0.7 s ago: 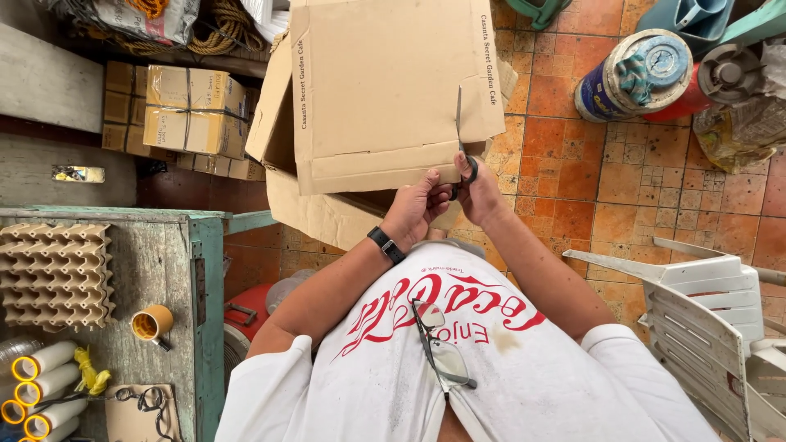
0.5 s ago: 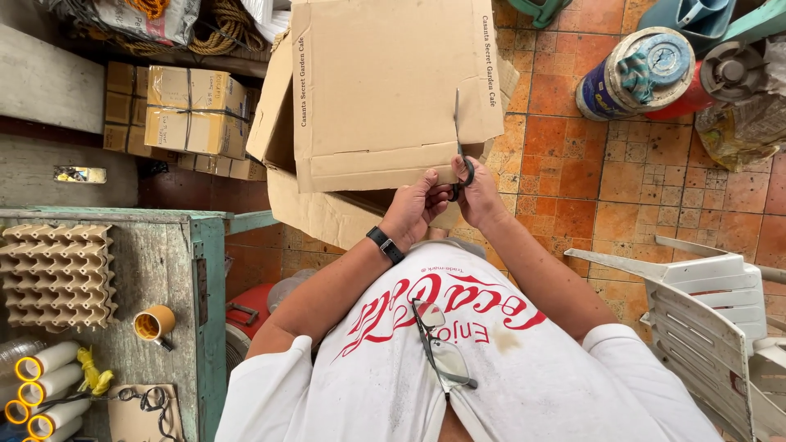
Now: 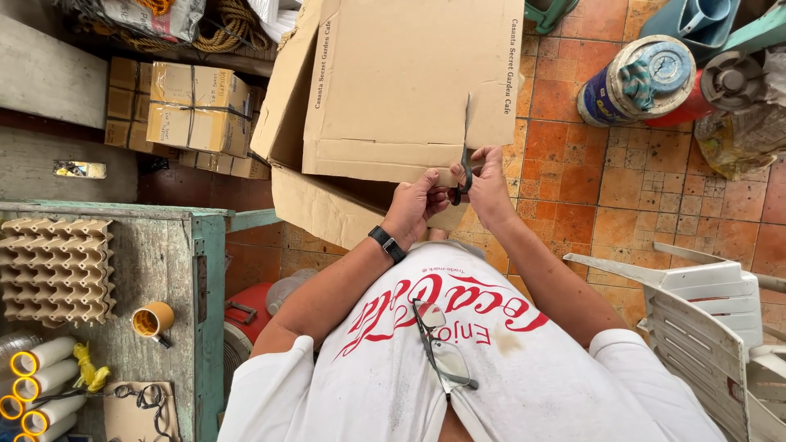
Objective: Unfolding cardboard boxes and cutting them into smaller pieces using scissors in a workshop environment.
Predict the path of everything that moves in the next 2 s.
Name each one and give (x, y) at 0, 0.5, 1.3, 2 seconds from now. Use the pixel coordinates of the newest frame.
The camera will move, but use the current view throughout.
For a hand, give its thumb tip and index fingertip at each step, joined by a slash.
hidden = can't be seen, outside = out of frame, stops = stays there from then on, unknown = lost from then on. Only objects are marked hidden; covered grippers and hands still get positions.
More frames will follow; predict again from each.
flat cardboard sheet with printed text: (409, 76) (395, 87) (393, 80) (391, 81)
black-handled scissors: (464, 152) (462, 135) (460, 128) (459, 118)
right hand: (454, 161)/(472, 155) (470, 138)/(463, 137) (463, 124)/(464, 126) (454, 118)/(460, 117)

